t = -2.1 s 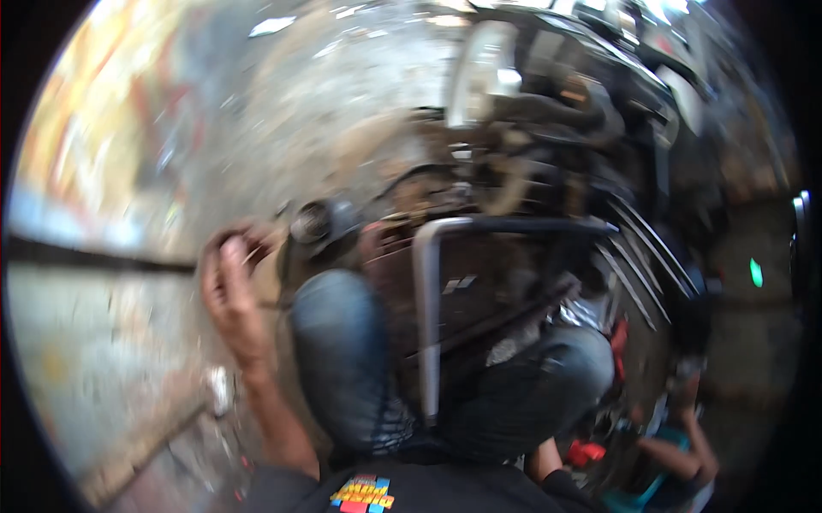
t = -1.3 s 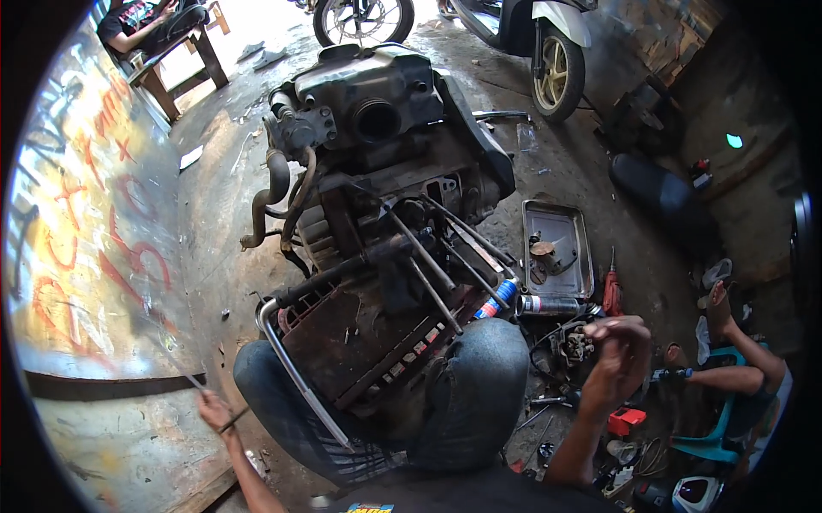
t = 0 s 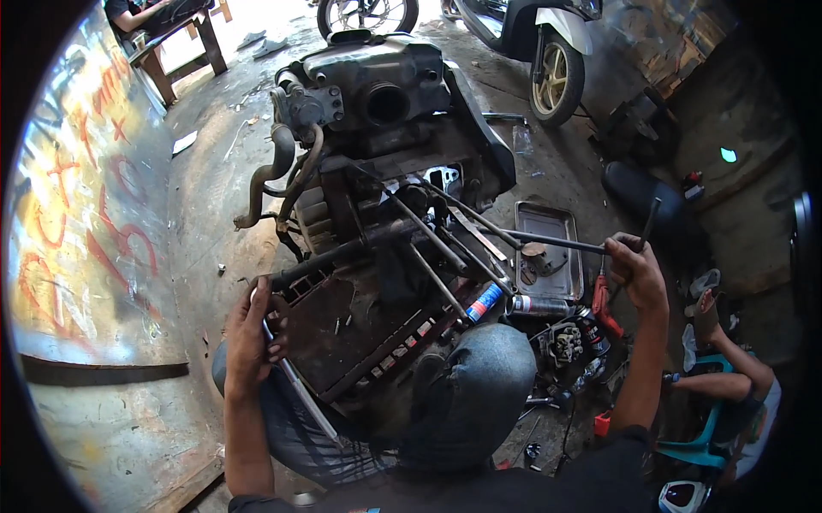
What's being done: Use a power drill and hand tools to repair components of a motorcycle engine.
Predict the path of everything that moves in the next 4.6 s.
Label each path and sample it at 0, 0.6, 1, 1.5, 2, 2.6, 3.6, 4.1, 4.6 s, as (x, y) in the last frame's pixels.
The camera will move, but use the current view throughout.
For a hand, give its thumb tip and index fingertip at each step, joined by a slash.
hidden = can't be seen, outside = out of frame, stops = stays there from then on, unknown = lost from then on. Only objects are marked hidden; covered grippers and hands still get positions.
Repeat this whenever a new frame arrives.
T-handle socket wrench: (572, 245) (546, 225) (537, 215) (525, 192) (539, 205) (530, 196) (536, 194) (541, 198) (540, 186)
L-shaped chrome socket wrench: (263, 308) (244, 291) (249, 290) (246, 291) (250, 290) (250, 293) (247, 295) (252, 297) (244, 299)
right hand: (614, 241)/(614, 251) (590, 212)/(596, 221) (574, 199)/(579, 209) (552, 164)/(563, 170) (605, 172)/(592, 181) (589, 169)/(581, 177) (577, 175)/(586, 161) (596, 157)/(598, 154) (593, 147)/(584, 142)

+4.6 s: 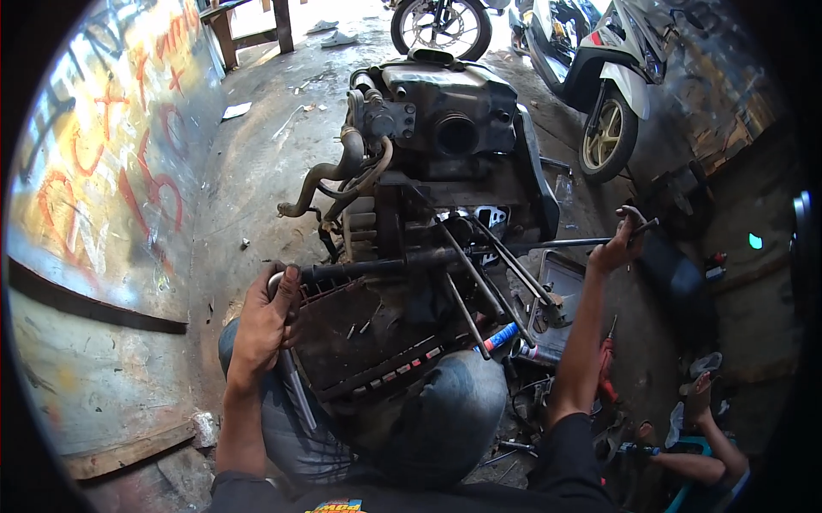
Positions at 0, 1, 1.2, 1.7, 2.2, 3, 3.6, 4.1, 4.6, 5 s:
T-handle socket wrench: (573, 242) (565, 253) (566, 248) (570, 247) (573, 246) (566, 260) (570, 243) (566, 247) (567, 268) (565, 261)
left hand: (289, 267)/(298, 283) (285, 272)/(289, 294) (288, 275)/(296, 295) (288, 277)/(292, 295) (286, 270)/(291, 296) (291, 267)/(299, 292) (289, 262)/(293, 288) (289, 267)/(286, 298) (308, 259)/(304, 291) (291, 256)/(291, 279)
right hand: (631, 215)/(623, 209) (619, 247)/(634, 242) (612, 237)/(624, 231) (600, 233)/(589, 230) (639, 208)/(633, 201) (632, 257)/(642, 253) (618, 202)/(609, 201) (642, 252)/(642, 247) (631, 249)/(636, 248) (604, 232)/(594, 229)

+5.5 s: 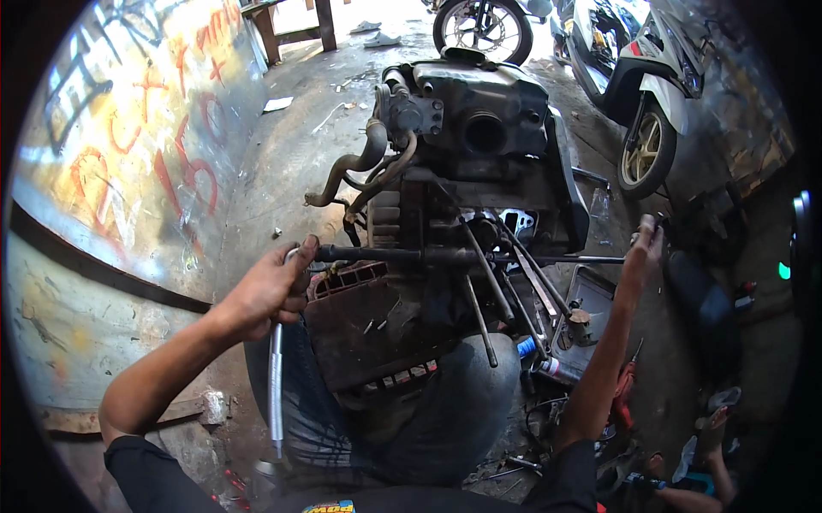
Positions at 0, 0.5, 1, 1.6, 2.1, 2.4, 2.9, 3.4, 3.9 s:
T-handle socket wrench: (591, 259) (595, 265) (595, 270) (597, 274) (597, 260) (608, 276) (603, 259) (599, 266) (599, 265)
left hand: (316, 239)/(317, 264) (313, 249)/(316, 271) (318, 242)/(327, 267) (308, 254)/(306, 276) (308, 247)/(311, 273) (318, 239)/(317, 269) (304, 257)/(308, 280) (304, 258)/(309, 279) (317, 251)/(318, 274)
right hand: (648, 223)/(648, 225) (675, 279)/(660, 265) (661, 275)/(667, 288) (647, 241)/(639, 237) (638, 213)/(634, 220) (695, 288)/(681, 285) (659, 286)/(662, 268) (647, 262)/(654, 262) (653, 226)/(639, 226)

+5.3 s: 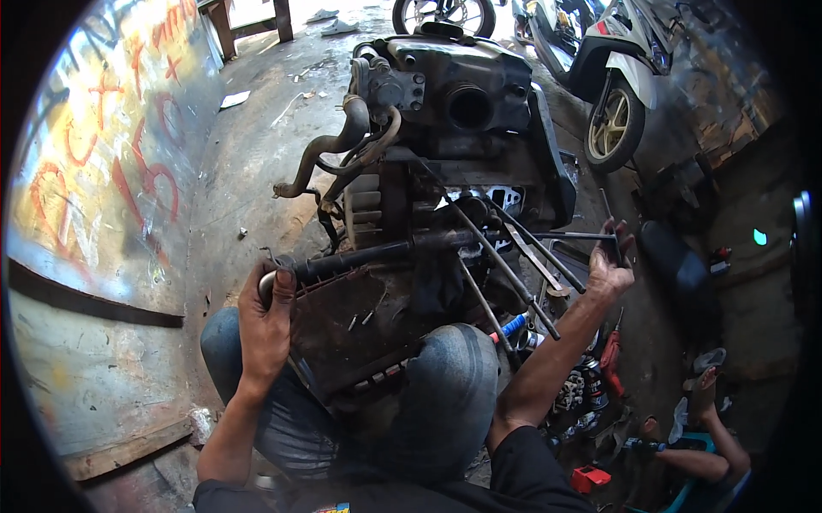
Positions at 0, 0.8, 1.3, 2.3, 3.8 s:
T-handle socket wrench: (574, 235) (579, 244) (589, 239) (593, 249) (592, 251)
L-shaped chrome socket wrench: (267, 282) (266, 277) (274, 277) (263, 282) (277, 267)
left hand: (283, 270)/(288, 286) (278, 259)/(286, 273) (290, 260)/(295, 278) (273, 261)/(285, 280) (290, 251)/(293, 273)
right hand: (627, 255)/(623, 232) (625, 236)/(616, 233) (627, 198)/(615, 210) (626, 206)/(626, 217) (657, 214)/(647, 216)

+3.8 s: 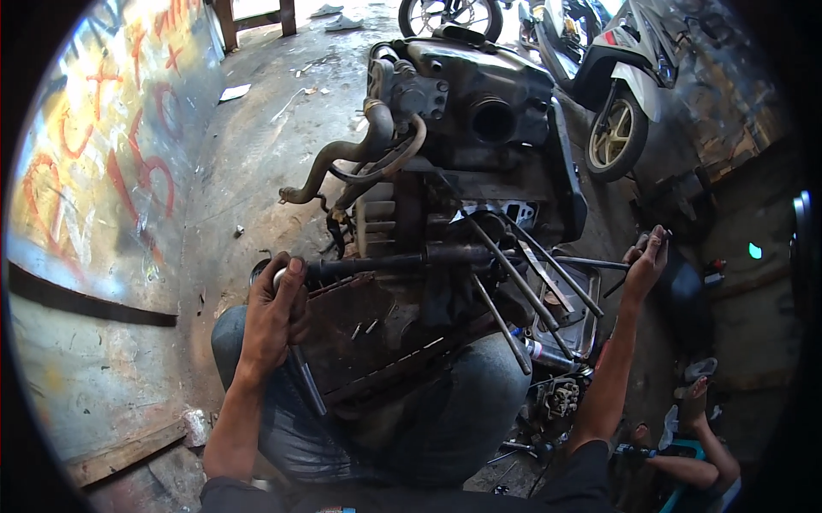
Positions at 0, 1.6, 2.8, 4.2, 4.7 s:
T-handle socket wrench: (593, 263) (586, 249) (603, 272) (592, 282) (575, 277)
L-shaped chrome socket wrench: (280, 277) (280, 278) (288, 269) (271, 264) (294, 252)
left hand: (294, 261)/(297, 284) (297, 259)/(302, 283) (298, 256)/(301, 272) (295, 251)/(296, 269) (325, 243)/(305, 242)
right hand: (658, 229)/(649, 230) (609, 236)/(627, 251) (641, 246)/(633, 261) (644, 269)/(635, 286) (620, 248)/(616, 262)

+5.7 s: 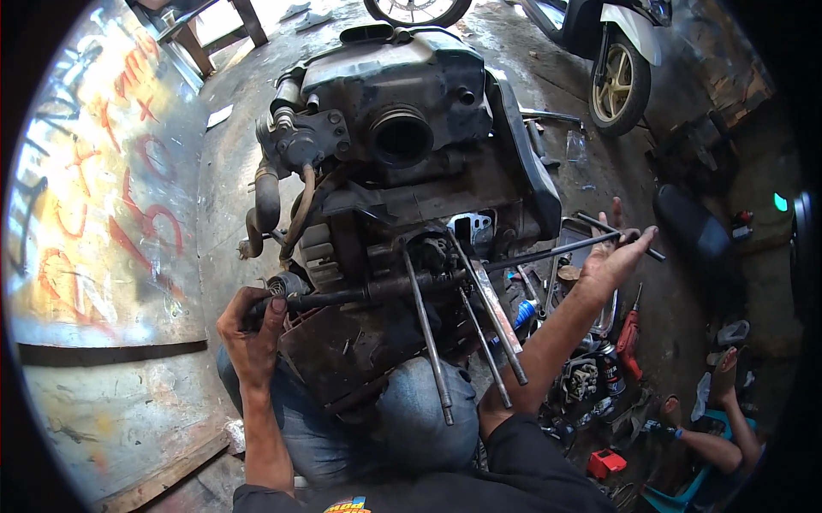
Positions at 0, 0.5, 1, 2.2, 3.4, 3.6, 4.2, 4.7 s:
T-handle socket wrench: (560, 249) (561, 239) (558, 242) (568, 274) (569, 267) (569, 273) (576, 258) (571, 257)
L-shaped chrome socket wrench: (257, 310) (248, 315) (249, 322) (252, 327) (260, 325) (259, 327) (260, 310) (255, 324)
motorcycle engine assembly: (408, 195) (404, 191) (412, 196) (422, 211) (424, 205) (423, 206) (413, 196) (415, 198)
left hand: (280, 293)/(271, 303) (272, 299)/(264, 309) (271, 304)/(266, 311) (276, 316)/(266, 320) (288, 310)/(278, 314) (289, 311)/(278, 311) (283, 298)/(275, 304) (278, 308)/(271, 314)
right hand: (657, 231)/(633, 224) (639, 234)/(646, 242) (628, 215)/(636, 223) (633, 244)/(643, 231) (610, 225)/(607, 240) (631, 228)/(621, 232) (691, 270)/(674, 248) (644, 261)/(644, 236)

